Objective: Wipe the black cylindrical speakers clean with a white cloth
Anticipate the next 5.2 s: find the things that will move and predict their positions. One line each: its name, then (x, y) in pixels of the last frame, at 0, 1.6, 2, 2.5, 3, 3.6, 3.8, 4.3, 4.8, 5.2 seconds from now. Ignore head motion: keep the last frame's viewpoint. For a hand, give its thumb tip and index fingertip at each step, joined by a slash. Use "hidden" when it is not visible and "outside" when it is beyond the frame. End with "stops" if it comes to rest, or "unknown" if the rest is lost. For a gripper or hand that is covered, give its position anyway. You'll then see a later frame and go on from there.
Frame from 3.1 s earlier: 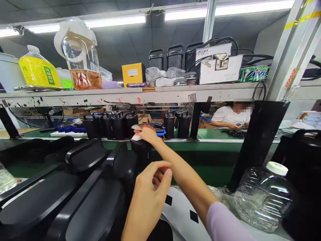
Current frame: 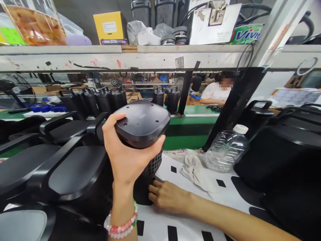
black cylindrical speaker with handle: (143, 141) (123, 138) (137, 136) (194, 146) (196, 148) (197, 163) (195, 168) (197, 171) stops
black adhesive pad with square hole: (143, 194) hidden hidden (233, 100) (242, 118) (262, 153) (257, 171) (232, 170) (229, 170) (226, 170)
left hand: (162, 134)/(129, 115) (144, 140)/(94, 117) (151, 136)/(113, 115) (192, 164)/(182, 133) (192, 171)/(188, 129) (204, 192)/(196, 134) (203, 196)/(189, 130) (194, 195)/(184, 137) stops
right hand: (153, 204)/(154, 202) (150, 142)/(150, 145) (165, 108)/(164, 111) (241, 106)/(252, 94) unknown

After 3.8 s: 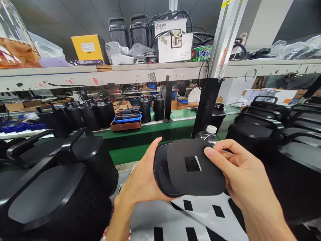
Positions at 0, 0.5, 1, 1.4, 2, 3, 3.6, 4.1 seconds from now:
black cylindrical speaker with handle: (168, 171) (171, 174) (171, 175) (171, 174) (172, 174) (175, 173) (154, 161) (163, 177)
black adhesive pad with square hole: (196, 167) (182, 169) (180, 171) (179, 171) (178, 171) (178, 172) (154, 160) hidden
left hand: (178, 197)/(160, 136) (171, 198)/(158, 143) (170, 198)/(158, 144) (171, 197)/(159, 144) (169, 198)/(159, 144) (170, 196)/(165, 149) (165, 176)/(140, 144) (110, 192)/(126, 172)
right hand: (205, 148)/(212, 154) (192, 150)/(198, 158) (189, 152)/(195, 158) (188, 153)/(194, 159) (188, 152)/(194, 159) (186, 152)/(196, 152) (200, 172)/(198, 155) (196, 195)/(200, 161)

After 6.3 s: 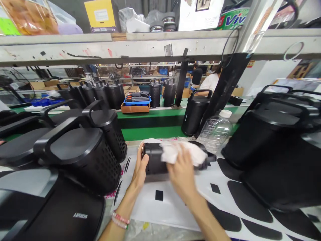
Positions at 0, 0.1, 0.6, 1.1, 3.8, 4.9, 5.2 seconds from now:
white cloth: (182, 153) (164, 153) (222, 159) (225, 162) hidden (255, 121) (242, 120)
left hand: (144, 154)/(142, 143) (145, 155)/(142, 143) (157, 175)/(149, 146) (157, 177)/(142, 145) (149, 171)/(139, 144) (152, 162)/(141, 141) (152, 161)/(143, 143)
right hand: (168, 161)/(164, 149) (159, 164)/(152, 151) (222, 162)/(214, 163) (223, 160)/(220, 159) unknown

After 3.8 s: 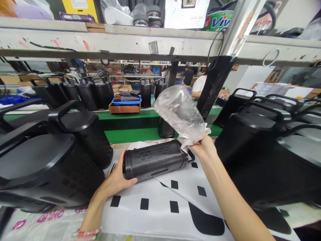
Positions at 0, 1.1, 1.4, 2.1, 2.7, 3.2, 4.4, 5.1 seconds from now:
black cylindrical speaker with handle: (154, 160) (155, 159) (154, 159) (154, 158) (156, 159) (156, 159) (161, 157) (162, 158)
white cloth: hidden (237, 124) (225, 123) (177, 158) (184, 158) (173, 161) (152, 159) (153, 162)
left hand: (134, 177)/(124, 148) (137, 167)/(127, 145) (137, 166)/(129, 147) (139, 167)/(129, 149) (140, 173)/(131, 150) (140, 177)/(128, 148) (140, 180)/(128, 149) (141, 179)/(130, 149)

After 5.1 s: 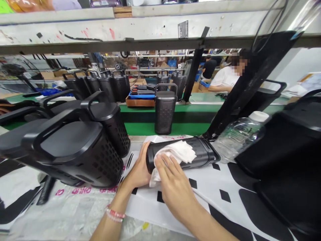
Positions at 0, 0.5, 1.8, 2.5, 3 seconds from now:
black cylindrical speaker with handle: (181, 154) (177, 153) (182, 160) (176, 156) (178, 161)
white cloth: (173, 157) (176, 149) (218, 163) (214, 151) (228, 166)
left hand: (158, 172)/(148, 142) (157, 171)/(146, 141) (160, 174)/(156, 146) (156, 166)/(145, 142) (156, 175)/(152, 143)
right hand: (165, 170)/(154, 155) (174, 155)/(166, 144) (215, 177)/(210, 156) (221, 159)/(218, 146) (224, 167)/(214, 149)

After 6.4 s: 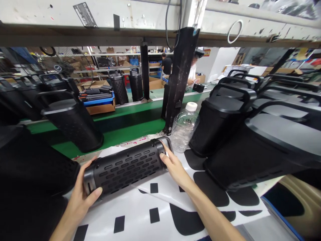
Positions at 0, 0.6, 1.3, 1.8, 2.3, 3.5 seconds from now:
black cylindrical speaker with handle: (126, 170) (125, 170) (125, 170) (132, 167) (132, 162) (131, 173)
white cloth: hidden hidden hidden hidden (171, 158) (152, 167)
left hand: (103, 180)/(93, 160) (102, 179)/(92, 158) (102, 179)/(91, 159) (97, 183)/(90, 160) (111, 193)/(92, 161) (108, 199)/(99, 163)
right hand: (160, 153)/(157, 140) (160, 155)/(156, 140) (160, 154)/(156, 140) (163, 156)/(158, 144) (167, 154)/(166, 144) (146, 172)/(141, 165)

